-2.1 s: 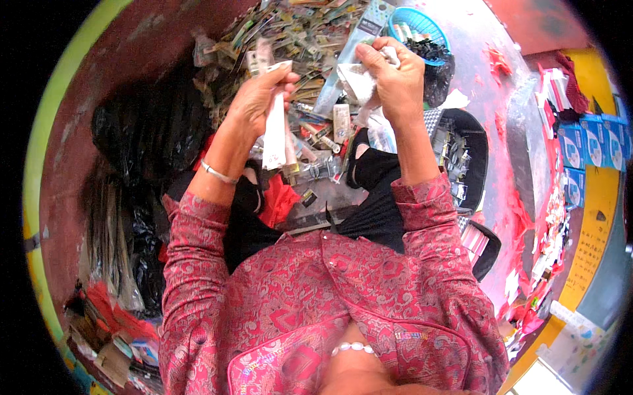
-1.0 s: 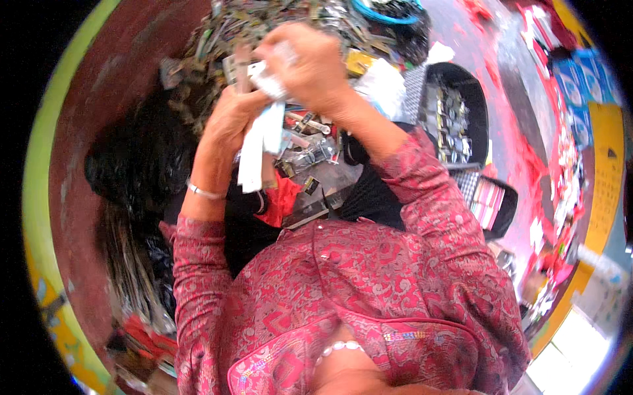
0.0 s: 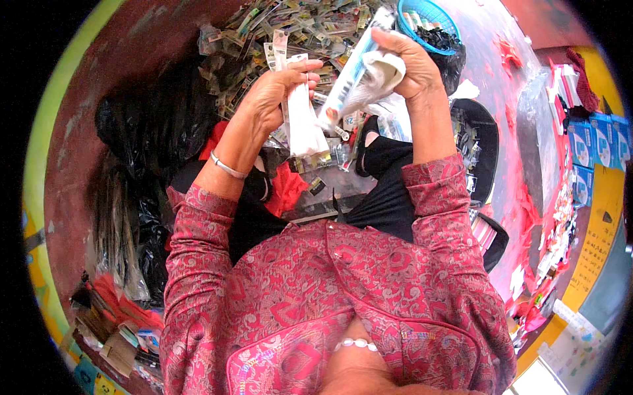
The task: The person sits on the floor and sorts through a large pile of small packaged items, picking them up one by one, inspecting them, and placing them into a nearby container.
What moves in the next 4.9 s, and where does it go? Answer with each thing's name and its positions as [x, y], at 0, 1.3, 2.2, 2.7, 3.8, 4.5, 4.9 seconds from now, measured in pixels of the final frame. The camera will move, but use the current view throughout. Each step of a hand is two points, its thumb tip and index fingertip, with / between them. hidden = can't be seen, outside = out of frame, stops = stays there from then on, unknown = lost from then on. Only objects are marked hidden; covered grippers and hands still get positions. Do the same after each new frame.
white cloth: [379, 75] [359, 89] [360, 81] [365, 68] [337, 61] [337, 67] [358, 75]
bundle of long narrow packets: [300, 107] [293, 102] [308, 120] [304, 123] [305, 120] [297, 115] [295, 118]
long light blue and white packet: [354, 69] [312, 109] [317, 119] [307, 127] hidden hidden hidden
left hand: [307, 75]/[319, 66] [314, 82]/[324, 77] [337, 99]/[345, 92] [315, 54]/[348, 80] [333, 84]/[337, 82] [320, 76]/[326, 69] [328, 86]/[334, 81]
right hand: [377, 31]/[367, 33] [341, 58]/[348, 61] [339, 51]/[339, 51] [359, 30]/[358, 31] [338, 45]/[341, 38] [344, 50]/[341, 38] [359, 44]/[360, 32]

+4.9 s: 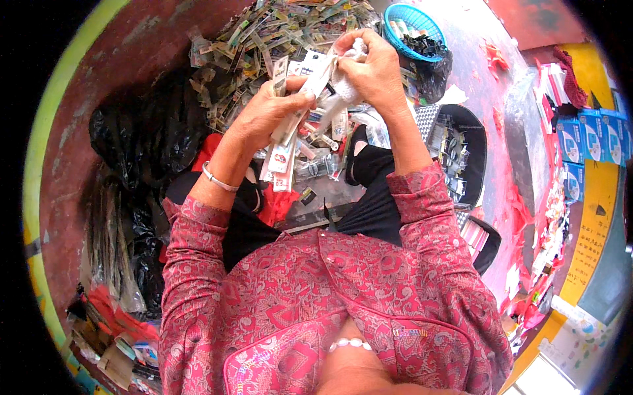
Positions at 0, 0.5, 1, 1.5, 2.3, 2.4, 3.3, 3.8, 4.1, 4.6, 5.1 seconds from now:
white cloth: [344, 87] [369, 75] [375, 77] [308, 85] [355, 83] [369, 75] [330, 87] [357, 115] [333, 73] [364, 62] [344, 78]
bundle of long narrow packets: [285, 130] [279, 128] [272, 137] [286, 128] [278, 133] [278, 129] [284, 98] [254, 99] [279, 118] [279, 129] [296, 131]
left hand: [316, 99]/[321, 93] [306, 92]/[315, 89] [296, 83]/[312, 85] [305, 84]/[310, 82] [305, 98]/[307, 95] [304, 96]/[305, 94] [277, 54]/[281, 56] [265, 53]/[270, 58] [302, 75]/[304, 84] [315, 91]/[313, 102] [320, 104]/[312, 115]
right hand: [345, 56]/[346, 44] [370, 34]/[360, 41] [371, 39]/[369, 38] [315, 80]/[309, 66] [362, 49]/[357, 39] [379, 43]/[379, 34] [340, 57]/[339, 56] [340, 80]/[343, 81] [334, 68]/[330, 53] [366, 38]/[369, 30] [346, 42]/[348, 34]

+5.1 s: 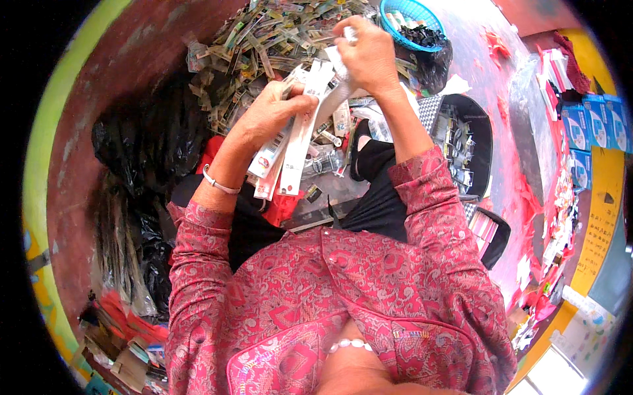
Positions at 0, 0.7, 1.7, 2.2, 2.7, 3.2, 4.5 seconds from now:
white cloth: [339, 74] [324, 84] [345, 84] [331, 112] [304, 73] [328, 76] [339, 98]
bundle of long narrow packets: [293, 130] [287, 131] [263, 121] [264, 106] [274, 119] [270, 118] [278, 132]
left hand: [315, 102]/[309, 114] [309, 101]/[301, 113] [274, 64]/[291, 83] [271, 58]/[278, 56] [277, 65]/[288, 72] [287, 65]/[293, 70] [309, 80]/[308, 92]
right hand: [338, 37]/[340, 29] [312, 62]/[319, 54] [328, 58]/[329, 59] [312, 87]/[315, 90] [299, 76]/[299, 67] [325, 58]/[323, 50] [314, 64]/[313, 72]

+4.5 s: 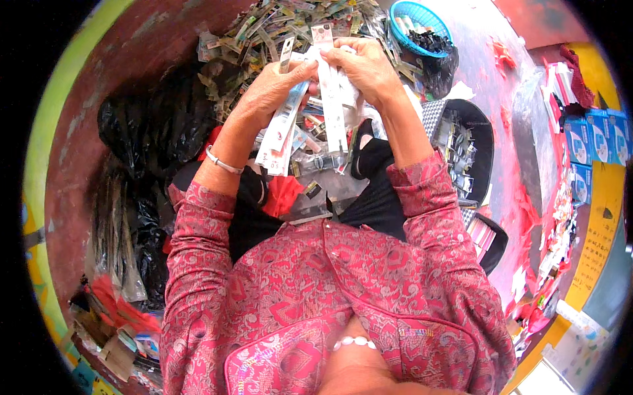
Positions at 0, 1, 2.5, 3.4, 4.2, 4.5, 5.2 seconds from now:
white cloth: [347, 89] [325, 53] [358, 102] [353, 111] [383, 68] [409, 63] [374, 70]
bundle of long narrow packets: [285, 117] [286, 86] [309, 76] [314, 87] [304, 123] [303, 121] [312, 107]
left hand: [320, 68]/[318, 81] [294, 46]/[295, 46] [306, 46]/[305, 45] [322, 67]/[334, 49] [325, 109]/[349, 99] [321, 107]/[346, 94] [339, 81]/[345, 78]
right hand: [326, 54]/[324, 62] [313, 57]/[324, 53] [331, 78]/[335, 82] [330, 95]/[327, 98] [387, 29]/[390, 26] [419, 29]/[420, 24] [383, 27]/[378, 38]

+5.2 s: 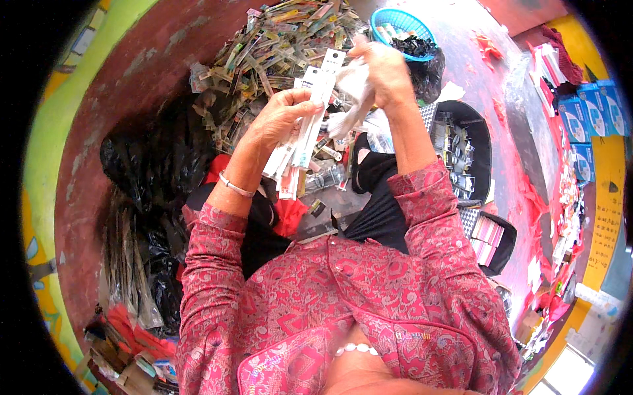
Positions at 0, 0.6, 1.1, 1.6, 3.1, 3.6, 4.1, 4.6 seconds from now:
white cloth: [354, 89] [373, 74] [304, 94] [334, 115] [366, 87] [259, 114] [338, 109] [302, 132]
bundle of long narrow packets: [300, 133] [296, 127] [288, 117] [275, 103] [267, 118] [257, 138] [253, 120] [257, 81]
left hand: [322, 105]/[328, 101] [314, 101]/[322, 84] [286, 81]/[294, 70] [264, 75]/[272, 68] [242, 67]/[265, 74] [236, 75]/[254, 78] [227, 68]/[251, 76] [252, 68]/[254, 53]
right hand: [356, 45]/[354, 56] [377, 49]/[376, 39] [300, 91]/[299, 84] [311, 94]/[318, 99] [375, 42]/[372, 31] [270, 95]/[271, 86] [313, 75]/[316, 84] [290, 91]/[294, 111]

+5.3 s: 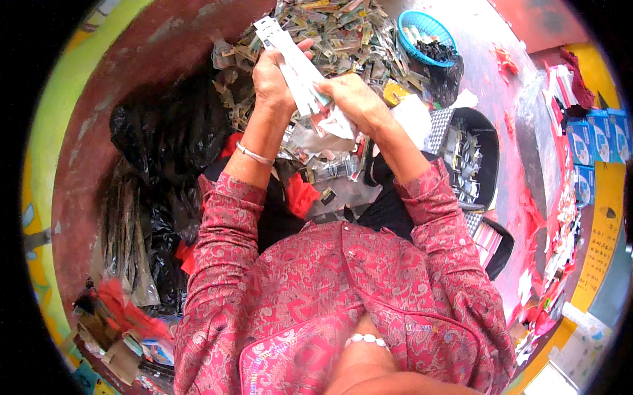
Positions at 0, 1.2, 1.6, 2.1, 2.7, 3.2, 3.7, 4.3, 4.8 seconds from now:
white cloth: [326, 134] [379, 85] [376, 120] [366, 123] [367, 111] [361, 118] [411, 91] [454, 174] [435, 184]
bundle of long narrow packets: [297, 71] [347, 149] [345, 169] [340, 173] [335, 145] [329, 138] [319, 106] [314, 108] [322, 113]
left hand: [280, 50]/[287, 39] [347, 108]/[376, 107] [339, 133]/[374, 133] [348, 161]/[368, 159] [350, 122]/[361, 126] [343, 125]/[348, 125] [328, 98]/[338, 97] [323, 99]/[330, 102] [331, 107]/[334, 108]
right hand: [316, 87]/[317, 106] [378, 37]/[351, 41] [353, 81]/[329, 95] [339, 109]/[329, 106] [343, 82]/[333, 81] [334, 89]/[337, 86] [411, 58]/[411, 49] [467, 171]/[466, 161] [450, 183]/[447, 177]

